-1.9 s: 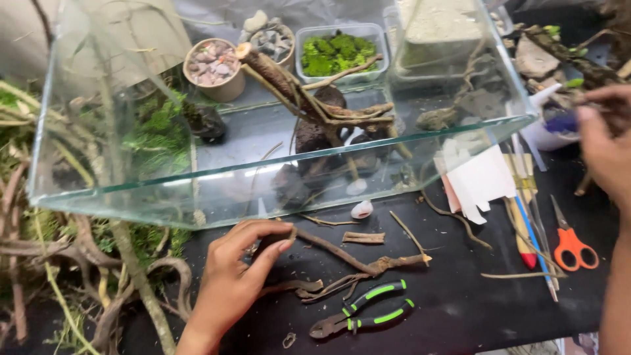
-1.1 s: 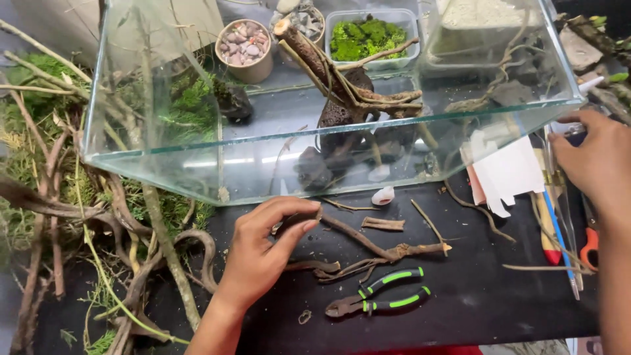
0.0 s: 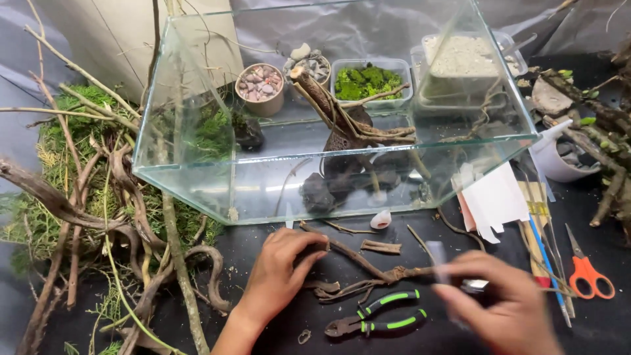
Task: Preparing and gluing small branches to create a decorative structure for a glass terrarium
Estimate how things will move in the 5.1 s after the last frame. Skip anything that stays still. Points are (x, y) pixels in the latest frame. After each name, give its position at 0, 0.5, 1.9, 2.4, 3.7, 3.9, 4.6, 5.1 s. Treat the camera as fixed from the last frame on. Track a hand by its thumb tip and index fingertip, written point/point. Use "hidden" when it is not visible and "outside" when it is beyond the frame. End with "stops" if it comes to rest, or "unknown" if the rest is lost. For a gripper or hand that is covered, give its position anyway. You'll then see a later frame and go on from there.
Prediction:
blue lighter: (475, 286) (397, 265) (387, 232) stops
translucent hot glue stick: (443, 276) (363, 246) (359, 230) (370, 233) (359, 235) (359, 235) (368, 231) (370, 233)
longer curved branch piece: (314, 248) (329, 259) (359, 240) (367, 242) (350, 240) (352, 241) (365, 240) (367, 244)
left hand: (324, 255)/(326, 241) (359, 256)/(357, 237) (355, 238)/(357, 226) (357, 238)/(363, 234) (360, 240)/(359, 232) (357, 240)/(358, 231) (357, 237)/(365, 233) (357, 238)/(365, 237)
right hand: (443, 287)/(442, 269) (369, 268)/(366, 258) (394, 219)/(382, 246) stops

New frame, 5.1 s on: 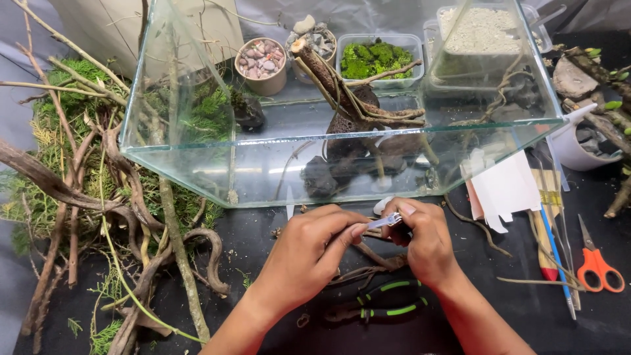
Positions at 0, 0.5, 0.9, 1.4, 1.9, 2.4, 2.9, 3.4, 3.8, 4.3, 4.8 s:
blue lighter: (396, 224) (396, 224) (394, 224) (395, 225) (396, 222) (400, 214) (427, 232) (440, 231) stops
translucent hot glue stick: (376, 224) (367, 224) (362, 224) (371, 224) (377, 223) (340, 212) (317, 237) (315, 235) (328, 232) (333, 226) (349, 227)
longer curved branch piece: (372, 235) (356, 232) (358, 233) (370, 234) (372, 233) (323, 235) (325, 249) (342, 247) (361, 252) (380, 237) (375, 231)
left hand: (361, 229)/(369, 227) (364, 229)/(367, 222) (363, 229)/(364, 222) (362, 226)/(369, 223) (365, 229)/(371, 226) (337, 220)/(341, 209) (321, 272)/(308, 251) (332, 263)/(324, 257) (327, 239)/(334, 216) (334, 230)/(338, 223) (342, 232)/(346, 224)
right hand: (405, 207)/(387, 235) (403, 207)/(386, 237) (402, 209)/(387, 239) (402, 210)/(387, 239) (404, 207)/(387, 236) (409, 217)/(384, 217) (417, 244)/(418, 220) (375, 262)/(373, 236) (363, 237)/(360, 227) (376, 234)/(373, 218) (373, 233)/(377, 225)

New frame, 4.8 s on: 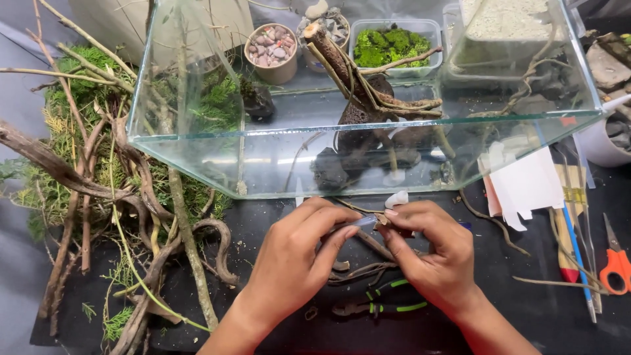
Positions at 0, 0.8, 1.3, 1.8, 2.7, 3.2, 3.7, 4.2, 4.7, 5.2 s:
translucent hot glue stick: (361, 223) (366, 228) (361, 217) (292, 214) (273, 222) (267, 214) (276, 215) (274, 216) (260, 216) (269, 211)
longer curved branch piece: (387, 227) (385, 227) (388, 233) (403, 243) (325, 224) (312, 210) (320, 204) (317, 204) (298, 204) (308, 201)
short straight branch piece: (391, 227) (391, 227) (391, 227) (391, 227) (391, 227) (391, 227) (391, 227) (387, 224) (371, 208) (372, 201)
left hand: (353, 228)/(357, 220) (359, 231)/(364, 224) (349, 222)/(355, 219) (297, 217)/(304, 205) (312, 231)/(308, 218) (303, 222)/(297, 206) (310, 213)/(304, 198) (305, 215)/(297, 203) (283, 213)/(282, 202) (295, 209)/(293, 196)
right hand: (385, 229)/(389, 221) (382, 233)/(390, 228) (375, 235)/(382, 232) (397, 222)/(406, 217) (374, 244)/(378, 234) (455, 291)/(469, 284) (439, 261)/(446, 245) (397, 231)/(396, 216) (384, 227)/(380, 195) (400, 204)/(386, 189)

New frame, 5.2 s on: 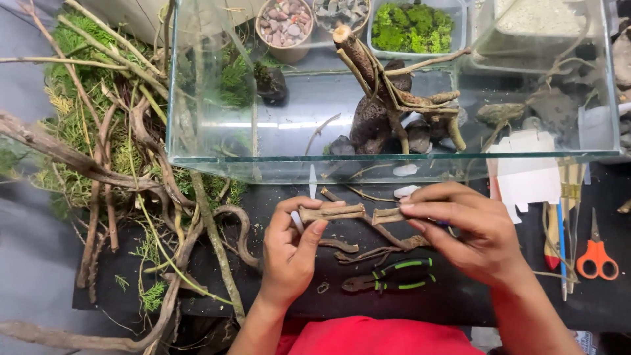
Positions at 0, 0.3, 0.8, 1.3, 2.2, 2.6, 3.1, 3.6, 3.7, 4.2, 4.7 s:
translucent hot glue stick: (298, 222) (302, 222) (307, 224) (313, 222) (308, 225) (310, 226) (309, 227) (305, 233) (305, 233) (302, 233) (303, 228)
longer curved branch piece: (332, 213) (338, 216) (339, 218) (342, 219) (337, 223) (339, 222) (339, 222) (340, 231) (340, 231) (334, 230) (335, 226)
left hand: (322, 221)/(319, 207) (329, 221)/(326, 207) (336, 226)/(333, 213) (343, 228)/(339, 215) (338, 230)/(337, 218) (337, 228)/(337, 218) (336, 228)/(337, 217) (339, 239)/(341, 226) (339, 239)/(341, 227) (338, 233)/(336, 223) (340, 226)/(337, 218)
right hand: (416, 220)/(405, 207) (411, 216)/(400, 205) (415, 212)/(405, 205) (415, 213)/(402, 203) (406, 218)/(394, 210) (407, 217)/(396, 210) (405, 217)/(394, 209) (407, 224)/(400, 213) (406, 225)/(399, 213) (400, 229)/(397, 208) (396, 232)/(401, 203)

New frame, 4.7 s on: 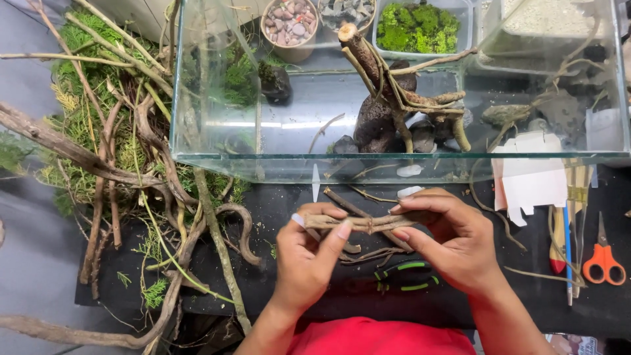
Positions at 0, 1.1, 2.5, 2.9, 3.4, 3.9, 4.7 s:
translucent hot glue stick: (305, 226) (297, 222) (304, 225) (308, 225) (307, 225) (305, 225) (279, 216)
longer curved branch piece: (337, 224) (328, 218) (339, 222) (342, 222) (342, 220) (340, 222) (315, 211)
short straight branch piece: (393, 222) (385, 220) (405, 217) (408, 219) (406, 215) (399, 215) (408, 211)
left hand: (342, 224)/(339, 216) (329, 218)/(324, 210) (342, 225)/(337, 224) (346, 225)/(340, 220) (342, 223)/(337, 217) (340, 224)/(337, 224) (315, 213)/(310, 207)
right hand: (399, 231)/(404, 202) (402, 218)/(394, 212) (399, 227)/(399, 208) (403, 229)/(401, 209) (402, 221)/(410, 211) (406, 211)/(415, 201) (420, 212)/(427, 207)

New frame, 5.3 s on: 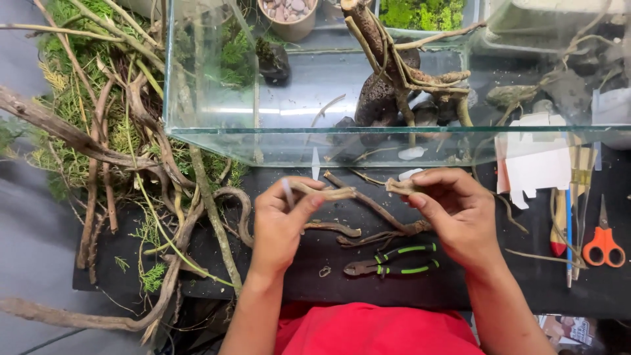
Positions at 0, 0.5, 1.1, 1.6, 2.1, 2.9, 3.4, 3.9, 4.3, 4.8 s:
translucent hot glue stick: (289, 195) (282, 193) (302, 191) (329, 202) (321, 199) (316, 204) (314, 205) (320, 211) stops
longer curved branch piece: (323, 192) (311, 185) (338, 186) (359, 188) (356, 182) (353, 187) (349, 187) (352, 194) stops
short straight branch piece: (403, 187) (413, 195) (413, 176) (446, 182) (445, 184) (410, 191) (408, 192) (416, 191) stops
left hand: (322, 194)/(318, 186) (309, 186)/(309, 178) (340, 191)/(336, 181) (366, 202)/(365, 182) (364, 194)/(366, 176) (360, 197)/(361, 182) (359, 199)/(360, 183) (361, 204)/(362, 189) stops
right hand: (410, 194)/(416, 185) (400, 205)/(391, 187) (359, 201)/(396, 191) (381, 201)/(422, 194) (448, 195)/(438, 179) (419, 197)/(401, 172) (417, 199)/(398, 173) (421, 196)/(413, 173) stops

